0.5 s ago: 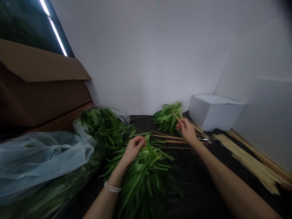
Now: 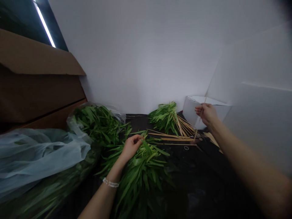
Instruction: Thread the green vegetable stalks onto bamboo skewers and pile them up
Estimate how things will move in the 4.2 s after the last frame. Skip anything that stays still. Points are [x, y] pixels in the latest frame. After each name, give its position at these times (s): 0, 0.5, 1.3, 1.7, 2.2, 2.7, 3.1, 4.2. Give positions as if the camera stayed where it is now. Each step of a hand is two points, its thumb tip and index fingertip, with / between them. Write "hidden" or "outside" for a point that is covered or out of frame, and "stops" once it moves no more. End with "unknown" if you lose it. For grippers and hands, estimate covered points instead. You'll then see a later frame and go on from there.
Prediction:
bamboo skewer: [200, 119] [168, 132] [163, 143] [162, 143] [162, 138] [160, 139] [168, 142] [163, 141]
green stalk with narrow leaves: [142, 143] [144, 143] [131, 144] [135, 141] [125, 143] [133, 142] [139, 142] [130, 140]
left hand: [143, 140]/[144, 140] [147, 144]/[148, 141] [130, 141]/[133, 139] [137, 139]/[138, 135] [126, 134]/[124, 130] [141, 138]/[143, 134] [144, 141]/[146, 134] [135, 131]/[135, 128]
right hand: [201, 103]/[202, 104] [157, 128]/[156, 128] [150, 143]/[149, 142] [149, 140]/[148, 138] [151, 137]/[149, 137] [151, 138]/[149, 138] [151, 138]/[147, 138] [152, 138]/[148, 134]

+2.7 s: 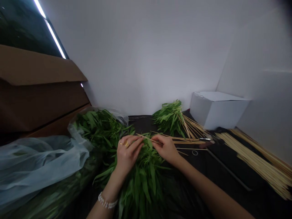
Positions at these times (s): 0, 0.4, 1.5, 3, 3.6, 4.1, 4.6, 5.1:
bamboo skewer: [162, 145] [171, 148] [166, 147] [168, 150] [165, 153] [168, 143] [172, 139] [166, 142]
green stalk with narrow leaves: [132, 149] [139, 148] [128, 147] [133, 151] [141, 155] [146, 140] [152, 134] [145, 147]
green stalk with a broad leaf: hidden hidden hidden hidden hidden hidden [132, 148] [125, 149]
left hand: [141, 145]/[143, 139] [144, 147]/[146, 140] [133, 137]/[134, 133] [137, 141]/[139, 138] [146, 147]/[147, 147] [134, 139]/[136, 136] [137, 143]/[136, 141] [127, 136]/[128, 132]
right hand: [152, 143]/[150, 143] [152, 144]/[147, 144] [152, 144]/[148, 139] [152, 146]/[148, 142] [150, 148]/[148, 148] [160, 137]/[160, 132] [165, 133]/[165, 127] [158, 141]/[152, 137]

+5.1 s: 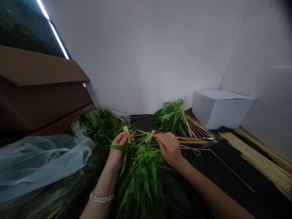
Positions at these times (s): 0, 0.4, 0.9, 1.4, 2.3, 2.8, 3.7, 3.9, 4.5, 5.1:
bamboo skewer: [167, 141] [168, 143] [168, 143] [169, 145] [171, 148] [171, 148] [170, 150] [173, 141] [181, 133] [181, 135]
green stalk with narrow leaves: [146, 146] [145, 149] [145, 149] [145, 150] [146, 151] [145, 151] [145, 152] [149, 140] [156, 131] [157, 127]
green stalk with a broad leaf: [126, 148] [129, 149] [128, 149] [129, 151] [132, 151] [130, 152] [139, 155] [145, 146] [172, 146] [150, 132]
short green leafy sprig: hidden hidden hidden hidden hidden hidden hidden hidden [139, 153] [127, 137]
left hand: [129, 134]/[130, 131] [134, 136]/[134, 133] [133, 136]/[133, 134] [135, 138]/[134, 136] [138, 138]/[135, 138] [138, 139]/[137, 138] [145, 144]/[143, 143] [146, 146]/[145, 142] [148, 161]/[149, 153] [130, 135]/[129, 134]
right hand: [159, 140]/[154, 136] [159, 141]/[152, 138] [158, 142]/[152, 139] [158, 143]/[151, 140] [157, 145]/[151, 141] [157, 145]/[151, 141] [155, 147]/[148, 143] [164, 136]/[158, 132] [176, 126]/[173, 123] [177, 127]/[174, 125]

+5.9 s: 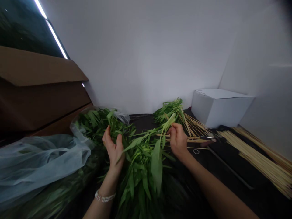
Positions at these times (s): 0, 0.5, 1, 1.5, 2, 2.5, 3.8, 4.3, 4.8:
bamboo skewer: [178, 135] [181, 133] [183, 133] [172, 139] [155, 152] [165, 147] [165, 150] [166, 151] [163, 147]
green stalk with narrow leaves: [151, 133] [156, 130] [158, 123] [146, 133] [131, 160] [144, 152] [144, 155] [143, 155] [141, 153]
green stalk with a broad leaf: [158, 149] [167, 146] [161, 139] [146, 148] [130, 168] [137, 157] stops
thin green leafy stalk: hidden hidden [130, 144] [123, 146] [122, 144] [131, 149] [132, 153] [134, 156] [134, 155]
left hand: [122, 135]/[110, 127] [133, 138]/[131, 134] [138, 155]/[133, 150] [119, 132]/[121, 129] [124, 133]/[122, 130] [133, 136]/[132, 133] [136, 139]/[135, 138] [139, 141]/[139, 141] [140, 142]/[140, 140]
right hand: [172, 129]/[169, 126] [179, 125]/[177, 122] [179, 124]/[178, 121] [165, 135]/[161, 131] [151, 154]/[144, 149] [155, 145]/[150, 140] [153, 147]/[149, 142] stops

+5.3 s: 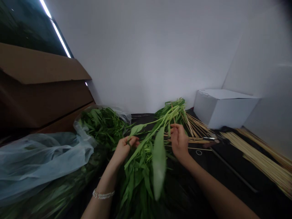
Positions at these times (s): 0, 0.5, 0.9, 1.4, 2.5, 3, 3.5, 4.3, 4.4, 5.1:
bamboo skewer: [178, 135] [177, 135] [177, 135] [168, 142] hidden hidden [178, 133] [160, 145] stops
green stalk with narrow leaves: [153, 123] [151, 126] [154, 119] [142, 147] hidden hidden [159, 116] [142, 156] stops
green stalk with a broad leaf: [160, 145] [164, 144] [150, 129] [158, 162] hidden hidden [155, 122] [135, 166] [131, 164] [132, 163]
thin green leafy stalk: [147, 140] [147, 143] [152, 129] [145, 153] hidden hidden [162, 116] [137, 157] [137, 156] [138, 154]
green leafy stalk: hidden hidden [131, 137] [128, 153] hidden hidden [163, 112] [134, 155] [134, 153] [135, 151]
slender green leafy stalk: hidden hidden hidden hidden hidden [139, 150] [132, 147] [123, 148] [122, 149] [124, 150]
right hand: [174, 130]/[171, 126] [173, 130]/[169, 127] [173, 130]/[169, 127] [163, 139]/[158, 135] unknown

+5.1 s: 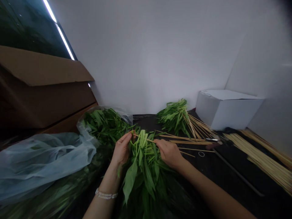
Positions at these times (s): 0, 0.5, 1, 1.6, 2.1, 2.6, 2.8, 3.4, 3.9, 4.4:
green stalk with a broad leaf: [134, 164] [134, 164] [134, 164] [133, 163] [133, 164] [134, 164] [133, 165] [134, 166] [136, 170] [137, 173]
green leafy stalk: [137, 151] [137, 152] [137, 152] [136, 153] [136, 153] [136, 152] [136, 153] [137, 154] [138, 154] [138, 158]
slender green leafy stalk: [126, 150] [127, 151] [127, 151] [128, 151] [128, 151] [129, 151] [129, 152] [131, 153] [132, 154] [133, 158]
left hand: [133, 134]/[134, 132] [134, 135]/[133, 132] [134, 135]/[133, 133] [133, 134]/[133, 133] [134, 134]/[134, 133] [134, 135]/[133, 133] [135, 135]/[134, 133] [137, 136]/[137, 136] [138, 137]/[137, 137] [144, 143]/[141, 140]

